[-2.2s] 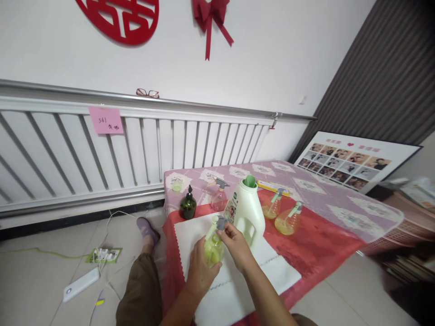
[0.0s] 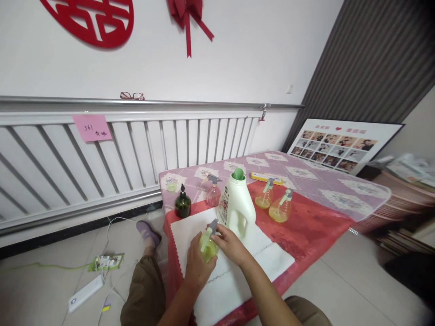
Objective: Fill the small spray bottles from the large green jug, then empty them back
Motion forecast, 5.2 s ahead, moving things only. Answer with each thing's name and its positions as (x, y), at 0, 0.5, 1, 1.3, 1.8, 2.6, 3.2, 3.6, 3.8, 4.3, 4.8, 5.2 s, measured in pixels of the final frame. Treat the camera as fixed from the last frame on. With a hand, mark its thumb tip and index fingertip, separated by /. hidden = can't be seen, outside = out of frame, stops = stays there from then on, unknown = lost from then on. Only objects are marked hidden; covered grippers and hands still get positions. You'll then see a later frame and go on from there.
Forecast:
yellow spray bottle with grey trigger head: (208, 244) (207, 244) (207, 244) (206, 243) (207, 236) (210, 236) (211, 237) (211, 235) (211, 236) (212, 239) stops
left hand: (211, 255)/(201, 233) (211, 256)/(203, 235) (211, 254)/(200, 232) (204, 249)/(198, 234) (213, 235)/(208, 230) (211, 237)/(210, 227) (210, 241)/(205, 229) (214, 235)/(214, 231) (215, 236)/(212, 229) (212, 235)/(212, 222) stops
right hand: (210, 235)/(207, 232) (208, 235)/(209, 235) (207, 236)/(211, 235) (206, 236)/(209, 230) (206, 235)/(214, 234) (212, 236)/(210, 223) (212, 238)/(209, 230) (208, 236)/(212, 232) (210, 236)/(211, 231) (210, 246)/(212, 230) (208, 253)/(212, 230) (218, 234)/(214, 225)

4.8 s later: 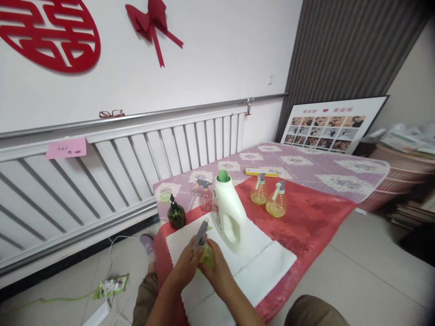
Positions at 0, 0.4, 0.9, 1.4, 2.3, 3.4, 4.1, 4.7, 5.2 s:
right hand: (203, 264)/(204, 239) (208, 243)/(204, 233) (204, 243)/(199, 236) (204, 245)/(200, 237) (203, 250)/(204, 238) (208, 235)/(191, 237) (200, 235)/(196, 241) (202, 244)/(204, 238) (201, 242)/(206, 242)

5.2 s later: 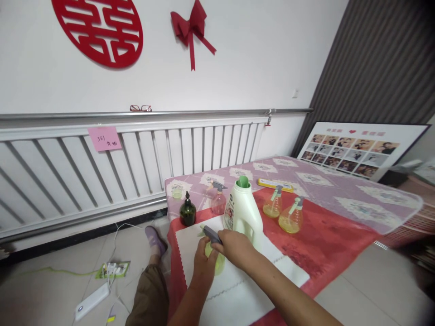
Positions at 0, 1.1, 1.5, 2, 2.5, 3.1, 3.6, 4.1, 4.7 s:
yellow spray bottle with grey trigger head: (215, 253) (213, 250) (213, 250) (221, 262) (240, 272) (326, 239) (316, 236) stops
left hand: (216, 247)/(212, 238) (214, 252)/(209, 238) (215, 257)/(208, 238) (224, 288)/(213, 246) (239, 291)/(219, 259) (215, 278)/(215, 269) (215, 277)/(215, 271) (216, 277)/(218, 270) (215, 276)/(220, 268)
right hand: (215, 243)/(219, 244) (213, 245)/(212, 240) (212, 245)/(214, 240) (226, 243)/(223, 241) (234, 283)/(244, 256) (313, 238)/(326, 232) (309, 238)/(325, 229) (295, 264)/(302, 254) (249, 231)/(250, 227)

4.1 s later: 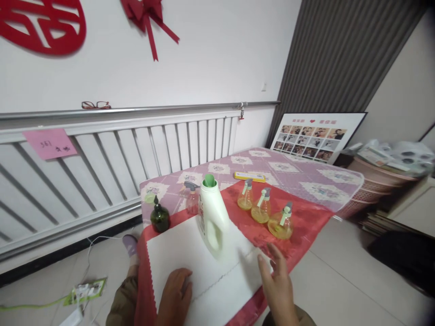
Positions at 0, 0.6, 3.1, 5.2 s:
pink translucent spray bottle: (192, 204) (192, 204) hidden (190, 270)
grey spray head with pink trigger: (191, 187) (191, 187) hidden (194, 253)
right hand: (260, 255)/(267, 243) (217, 230)/(219, 225) (218, 231)/(223, 233) (188, 258)/(190, 246)

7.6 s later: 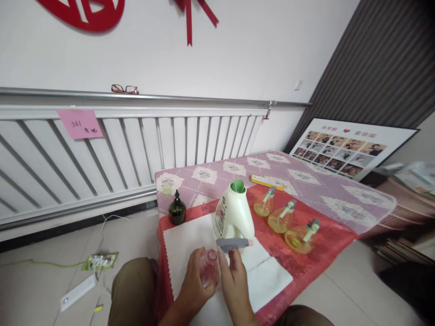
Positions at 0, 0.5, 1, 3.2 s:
large pale green jug: (234, 217) (234, 217) (234, 217) (265, 255)
pink translucent spray bottle: (209, 269) (210, 268) (209, 267) (200, 246)
grey spray head with pink trigger: (234, 244) (246, 232) (256, 222) (235, 218)
left hand: (211, 278)/(202, 249) (208, 277)/(201, 250) (207, 276)/(201, 250) (201, 258)/(192, 232)

